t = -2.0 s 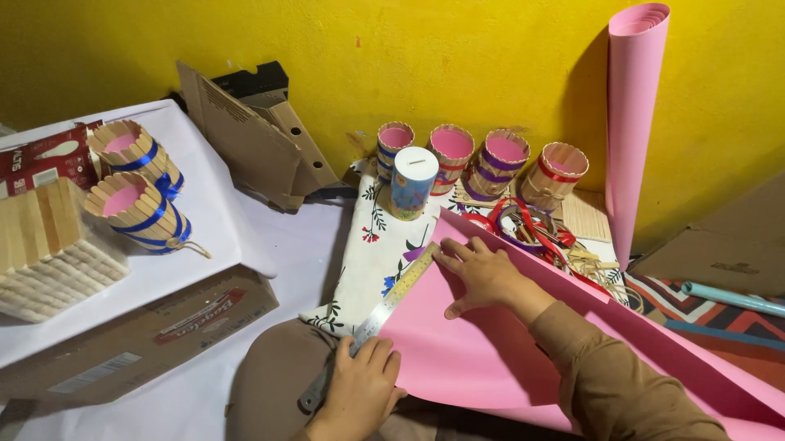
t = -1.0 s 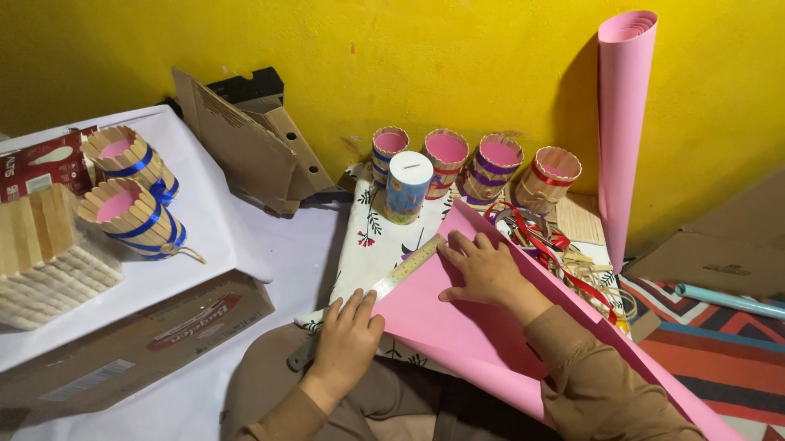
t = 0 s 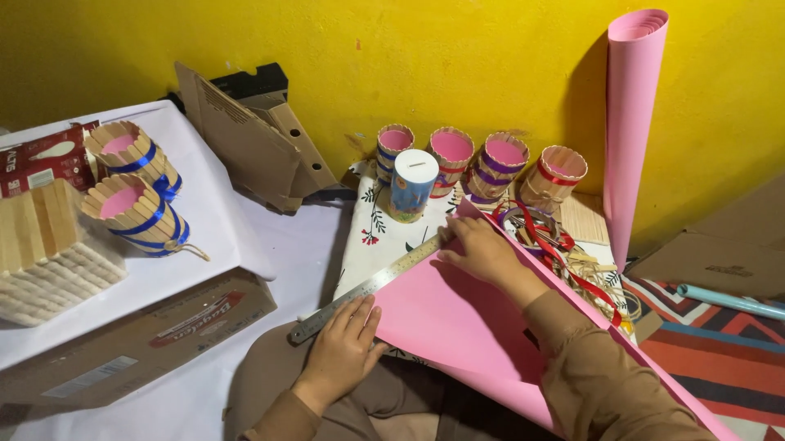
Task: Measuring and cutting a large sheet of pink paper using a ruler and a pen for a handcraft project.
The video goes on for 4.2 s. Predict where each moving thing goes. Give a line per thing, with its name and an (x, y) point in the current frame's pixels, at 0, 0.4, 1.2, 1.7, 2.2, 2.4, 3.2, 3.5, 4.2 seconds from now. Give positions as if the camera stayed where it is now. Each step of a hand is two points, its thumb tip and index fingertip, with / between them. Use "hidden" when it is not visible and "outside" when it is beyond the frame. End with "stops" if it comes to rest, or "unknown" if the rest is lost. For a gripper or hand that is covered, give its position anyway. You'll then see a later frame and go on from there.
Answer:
metal ruler: (373, 283) (372, 284) (368, 285) (369, 288) (368, 290) (367, 290) (364, 290) (364, 290) (362, 297)
large pink paper sheet: (510, 336) (498, 333) (498, 336) (499, 331) (499, 330) (499, 330) (495, 331) stops
left hand: (386, 344)/(378, 309) (380, 331)/(377, 313) (377, 335)/(376, 313) (376, 337)/(376, 314) (377, 338)/(375, 314) (376, 337)/(375, 313) stops
right hand: (437, 256)/(447, 217) (441, 258)/(445, 237) (444, 263)/(438, 239) (456, 242)/(439, 236) (459, 240)/(444, 231) (458, 238)/(443, 228) (445, 255)/(434, 237) (450, 259)/(425, 239) (427, 259)/(425, 253)

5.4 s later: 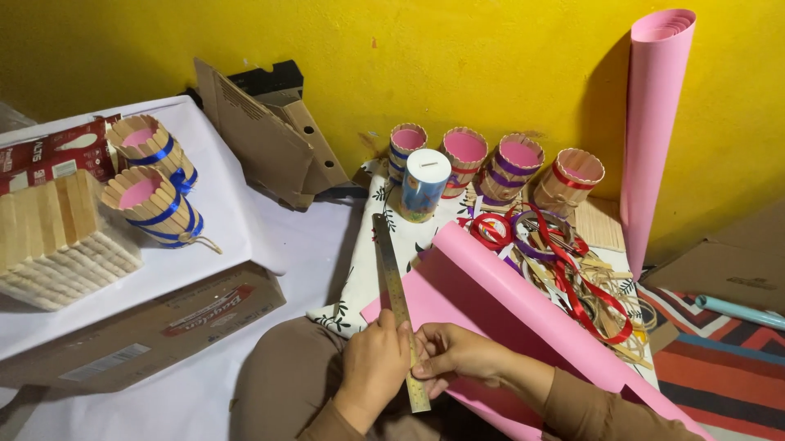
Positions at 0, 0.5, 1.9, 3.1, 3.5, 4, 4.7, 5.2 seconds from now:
metal ruler: (399, 306) (397, 306) (461, 324) (450, 271) (446, 275) (438, 281) stops
large pink paper sheet: (515, 337) (515, 337) (528, 354) (513, 338) (504, 342) stops
left hand: (406, 326)/(392, 332) (401, 320)/(390, 331) (392, 347)/(400, 328) (400, 331)/(391, 308) (398, 333)/(391, 308) (393, 329)/(386, 306) (383, 325)/(369, 307) (385, 326)/(369, 313)
right hand: (414, 375)/(418, 358) (406, 345)/(416, 346) (451, 365)/(463, 351) (431, 289)/(446, 288) (506, 250)/(512, 206) (496, 252)/(487, 229) (506, 246)/(506, 227) (502, 258)/(501, 235)

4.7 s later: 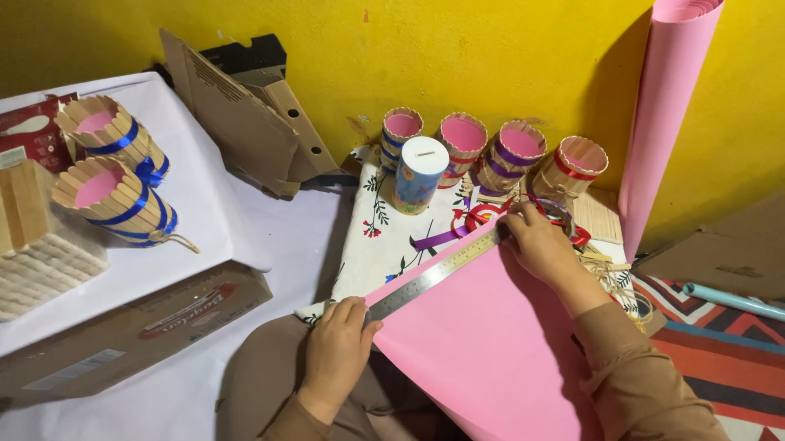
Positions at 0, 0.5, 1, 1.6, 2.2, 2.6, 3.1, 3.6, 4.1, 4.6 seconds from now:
left hand: (379, 325)/(364, 306) (381, 326)/(364, 313) (378, 325)/(362, 314) (379, 326)/(362, 311) (378, 325)/(363, 309) (378, 326)/(363, 310) (380, 324)/(363, 307) (378, 326)/(365, 308) (369, 312)/(361, 317) (373, 315)/(364, 297)
right hand: (506, 241)/(506, 220) (501, 254)/(500, 229) (492, 257)/(495, 228) (492, 253)/(496, 224) (489, 248)/(494, 221) (491, 244)/(492, 222) (484, 237)/(485, 216) (512, 229)/(516, 223) (515, 231)/(512, 209) (491, 242)/(469, 235)

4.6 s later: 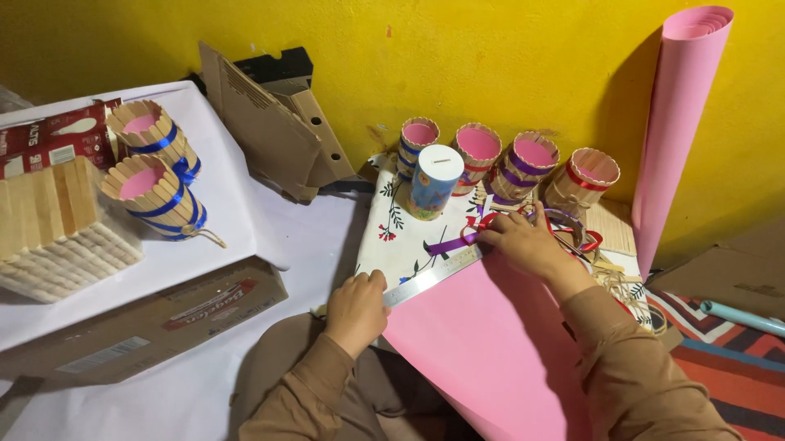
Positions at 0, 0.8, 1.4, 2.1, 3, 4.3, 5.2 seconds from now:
metal ruler: (432, 276) (435, 276) (430, 285) (430, 275) (464, 282) (507, 317) (495, 314)
large pink paper sheet: (505, 348) (505, 344) (499, 350) (495, 346) (516, 342) (521, 366) (522, 369)
left hand: (386, 311)/(379, 294) (383, 311)/(383, 307) (383, 318)/(372, 307) (457, 383)/(439, 340) (460, 373)/(444, 304) (443, 349)/(441, 294) (445, 363)/(433, 286)
right hand: (504, 246)/(482, 238) (499, 240)/(481, 234) (488, 246)/(477, 247) (482, 247)/(472, 242) (527, 267)/(517, 258) (537, 365)/(541, 337) (542, 363)/(535, 336)

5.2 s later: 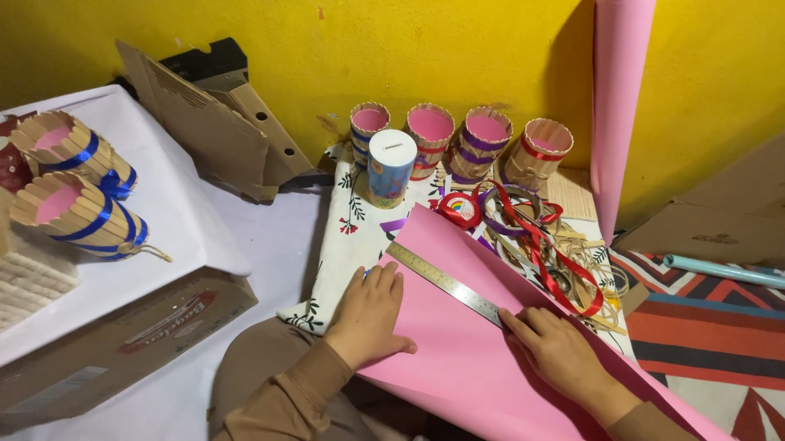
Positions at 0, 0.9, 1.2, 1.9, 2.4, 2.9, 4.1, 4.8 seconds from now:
left hand: (418, 349)/(398, 274) (417, 351)/(400, 276) (418, 353)/(399, 277) (416, 352)/(400, 274) (416, 353)/(399, 274) (422, 338)/(414, 271) stops
right hand: (513, 336)/(503, 310) (526, 341)/(501, 316) (532, 341)/(501, 318) (526, 341)/(499, 317) (531, 342)/(499, 317) stops

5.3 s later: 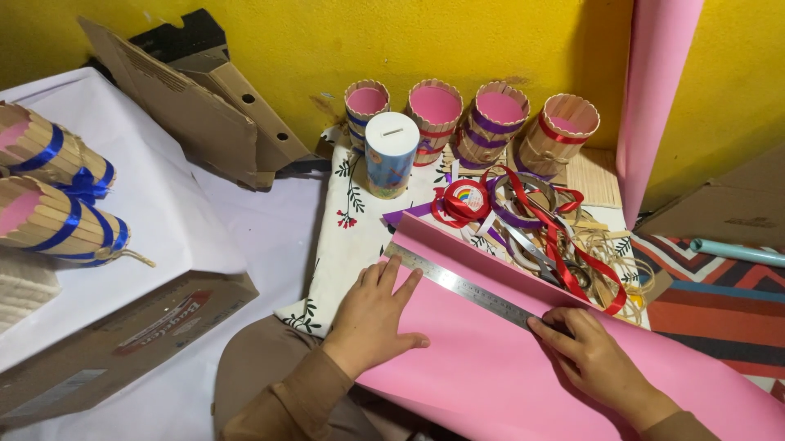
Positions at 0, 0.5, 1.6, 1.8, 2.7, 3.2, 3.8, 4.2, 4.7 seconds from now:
large pink paper sheet: (510, 349) (515, 359) stops
left hand: (432, 342)/(417, 268) (429, 344)/(416, 269) (431, 345)/(417, 268) (431, 344)/(418, 269) (441, 350)/(440, 276) (447, 355)/(444, 278) (447, 354)/(444, 279) (455, 355)/(442, 280) (460, 363)/(442, 278)

